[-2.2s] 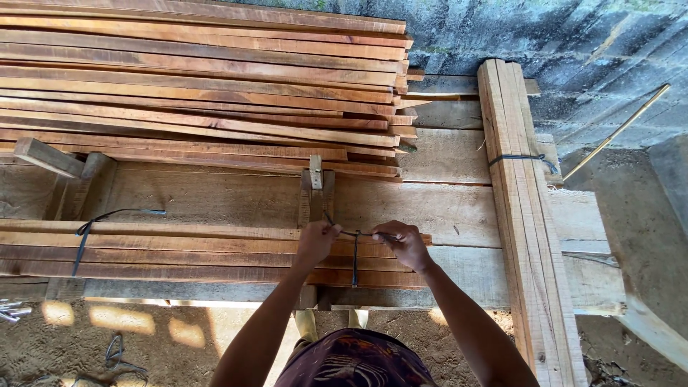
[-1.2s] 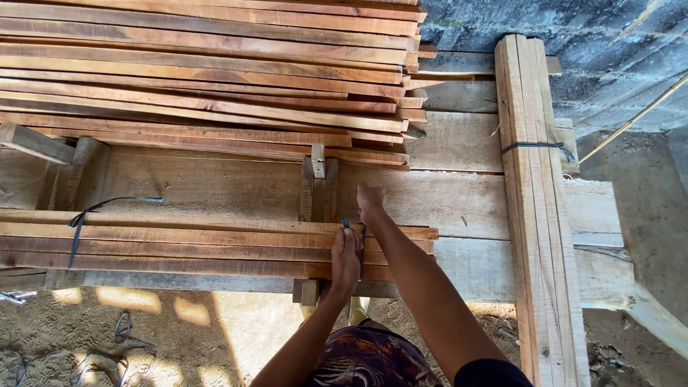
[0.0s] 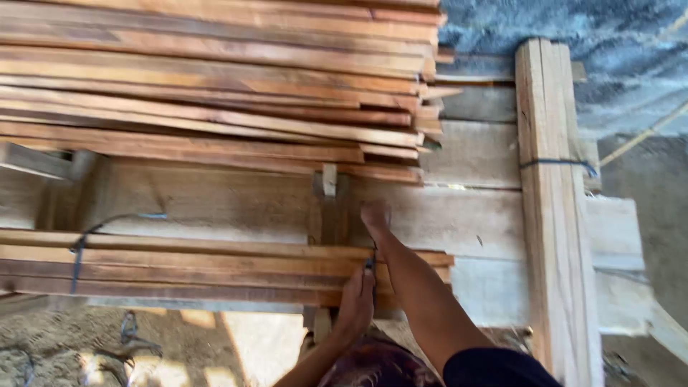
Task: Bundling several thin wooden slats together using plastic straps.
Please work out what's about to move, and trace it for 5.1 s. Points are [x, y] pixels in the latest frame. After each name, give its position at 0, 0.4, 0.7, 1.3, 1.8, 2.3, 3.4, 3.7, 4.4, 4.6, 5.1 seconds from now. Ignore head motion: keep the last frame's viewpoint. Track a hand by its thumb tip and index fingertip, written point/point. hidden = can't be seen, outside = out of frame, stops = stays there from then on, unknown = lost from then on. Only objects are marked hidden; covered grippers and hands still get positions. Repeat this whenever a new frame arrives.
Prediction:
black plastic strap: [373, 259] [369, 256] [362, 267] [375, 273] [371, 269] [370, 259] [367, 276] [368, 274] stops
left hand: [369, 272]/[376, 284] [363, 272]/[369, 269] [351, 262]/[365, 263] [367, 239]/[376, 240] [353, 236]/[368, 242] [357, 250]/[365, 270] [351, 273]/[362, 283] [361, 276]/[367, 287] [363, 265]/[366, 284] [364, 269]/[366, 284] [367, 269]/[368, 284]
right hand: [368, 205]/[370, 215] [361, 203]/[379, 220] [360, 226]/[374, 229] [385, 243]/[377, 257] [375, 206]/[374, 219] [364, 200]/[383, 200] [350, 218]/[354, 229] [358, 215]/[359, 227] [362, 210]/[367, 222] [360, 215]/[359, 225] [364, 207]/[371, 219]

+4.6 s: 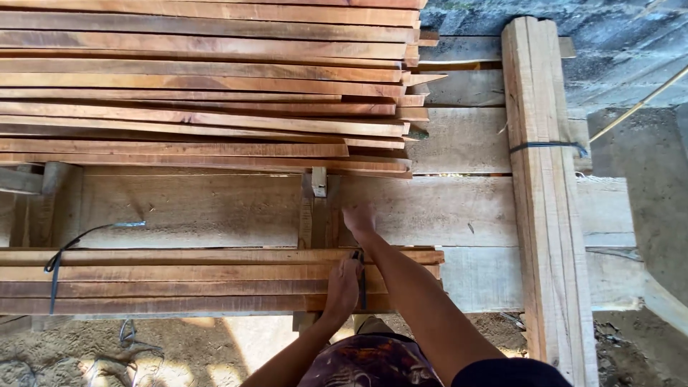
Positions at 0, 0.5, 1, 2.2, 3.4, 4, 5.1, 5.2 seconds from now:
black plastic strap: [361, 264] [362, 261] [359, 270] [367, 290] [375, 281] [375, 294] [374, 282] [374, 284]
left hand: [352, 258]/[355, 274] [355, 258]/[357, 273] [352, 266]/[356, 277] [350, 227]/[352, 242] [375, 251]/[377, 256] [382, 266]/[373, 262] [373, 269]/[370, 256] [374, 270]/[370, 258]
right hand: [348, 206]/[348, 216] [352, 198]/[359, 209] [344, 210]/[349, 224] [369, 292]/[363, 279] [393, 266]/[383, 270] [365, 239]/[362, 250] [377, 273]/[372, 260] [377, 272]/[372, 259]

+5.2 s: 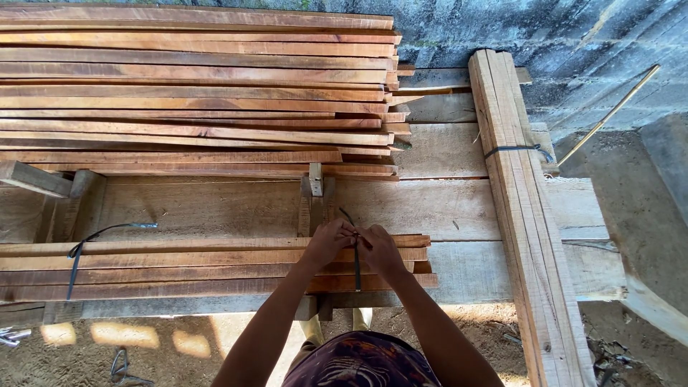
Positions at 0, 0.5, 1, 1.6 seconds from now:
right hand: [359, 240]/[354, 229] [356, 234]/[357, 239] [364, 232]/[368, 233] [365, 225]/[367, 229]

